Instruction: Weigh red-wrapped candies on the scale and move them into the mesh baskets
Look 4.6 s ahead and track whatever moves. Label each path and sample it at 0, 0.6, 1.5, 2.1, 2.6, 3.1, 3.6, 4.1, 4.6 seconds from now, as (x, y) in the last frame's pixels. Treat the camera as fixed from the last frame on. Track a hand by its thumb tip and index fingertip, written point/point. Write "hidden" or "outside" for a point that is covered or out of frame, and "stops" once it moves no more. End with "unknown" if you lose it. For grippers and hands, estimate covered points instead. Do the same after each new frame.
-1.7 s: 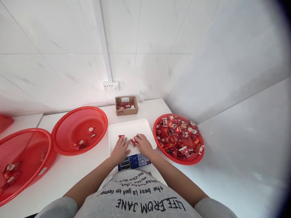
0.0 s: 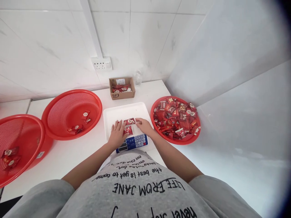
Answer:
square red and white candy packet: (129, 130) (129, 130) (129, 130) (129, 130) (129, 130) (129, 130) (129, 130) (123, 129) (123, 129)
small red candy: hidden hidden hidden hidden (162, 119) (142, 115) (127, 117) stops
left hand: (128, 132)/(126, 122) (130, 133)/(131, 123) (126, 131)/(132, 122) (125, 131)/(131, 122) (124, 133)/(127, 122) (122, 134)/(123, 125) (122, 133)/(123, 124) stops
right hand: (136, 123)/(133, 120) (156, 123)/(155, 119) (157, 122)/(155, 116) (161, 121)/(160, 115) (165, 120)/(163, 117) (144, 115)/(143, 113) (130, 120)/(127, 116) (133, 125)/(128, 124) (128, 123)/(126, 117)

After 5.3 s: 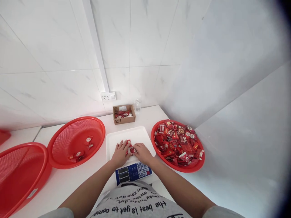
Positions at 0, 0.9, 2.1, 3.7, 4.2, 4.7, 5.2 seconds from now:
red mesh basket: (76, 142) (76, 142) (76, 142) (11, 214) (2, 207) outside outside
red mesh basket: (20, 178) (20, 178) (20, 178) (71, 135) (78, 137) (78, 137) (81, 142)
square red and white candy packet: (129, 150) (128, 151) hidden (126, 155) stops
left hand: (131, 153)/(131, 143) (129, 153)/(128, 144) (135, 159)/(136, 148) (47, 162)/(57, 154) unknown
right hand: (134, 153)/(132, 147) (134, 152)/(130, 147) (161, 149)/(159, 148) stops

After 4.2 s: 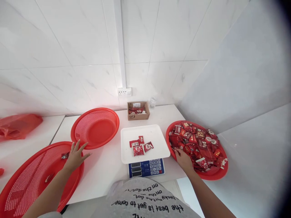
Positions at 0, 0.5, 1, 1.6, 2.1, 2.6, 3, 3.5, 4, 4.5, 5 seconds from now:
red mesh basket: (60, 168) (70, 154) stops
square red and white candy packet: (138, 150) (138, 150) (138, 150) (141, 147) (112, 131) stops
dark red candy with round emblem: (148, 147) (148, 147) (148, 147) (148, 147) (148, 147) (149, 144) (115, 131) (107, 135) stops
right hand: (175, 150)/(174, 149) (175, 150)/(174, 149) (176, 150)/(174, 149) (176, 150)/(173, 149) (176, 150)/(173, 149) (176, 150)/(173, 150) (175, 150)/(173, 149) (176, 151)/(174, 149) (176, 149)/(174, 147) (173, 149)/(171, 146) (170, 137)/(168, 136)

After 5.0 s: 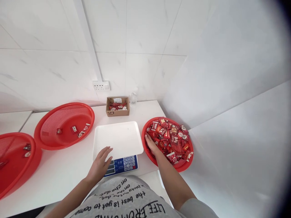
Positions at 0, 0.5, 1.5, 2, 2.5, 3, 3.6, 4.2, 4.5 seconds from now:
left hand: (111, 157)/(113, 149) (118, 153)/(120, 146) (116, 154)/(120, 149) (114, 156)/(117, 151) stops
right hand: (146, 135)/(146, 132) (147, 133)/(145, 132) (153, 137)/(153, 135) (154, 141)/(154, 134) (152, 149)/(150, 142) (157, 140)/(157, 141) (151, 143)/(151, 147) (152, 141)/(150, 140) (155, 137)/(153, 134)

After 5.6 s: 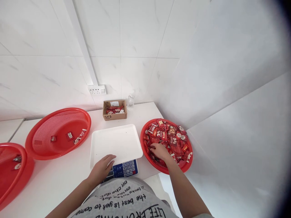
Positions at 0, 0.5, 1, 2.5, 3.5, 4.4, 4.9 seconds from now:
orange-red candy: hidden hidden (149, 136) (110, 149) stops
right hand: (151, 147)/(150, 145) (143, 139)/(143, 137) (147, 138)/(146, 138) (155, 148)/(153, 145) (148, 135)/(149, 133) (153, 142)/(151, 141) (169, 134)/(171, 130)

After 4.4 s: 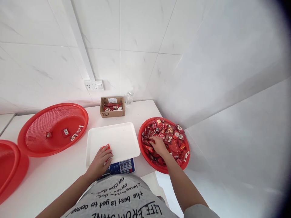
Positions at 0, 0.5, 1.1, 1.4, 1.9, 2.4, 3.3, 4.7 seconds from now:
red candy with pale label: hidden hidden hidden hidden hidden hidden (136, 140) (113, 150)
red candy with cream patch: hidden hidden hidden hidden hidden hidden (138, 146) (132, 148)
left hand: (111, 159)/(113, 157) (110, 157)/(113, 156) (111, 158)/(113, 156) (110, 158)/(113, 157) (110, 158)/(113, 157) (110, 158)/(113, 157) (106, 161)/(110, 156) (101, 146)/(101, 143)
right hand: (151, 141)/(149, 140) (168, 133)/(169, 129) (153, 151)/(151, 142) (157, 146)/(155, 142) (157, 146)/(154, 144) (150, 150)/(147, 145) (139, 142)/(138, 142) (135, 145)/(134, 141)

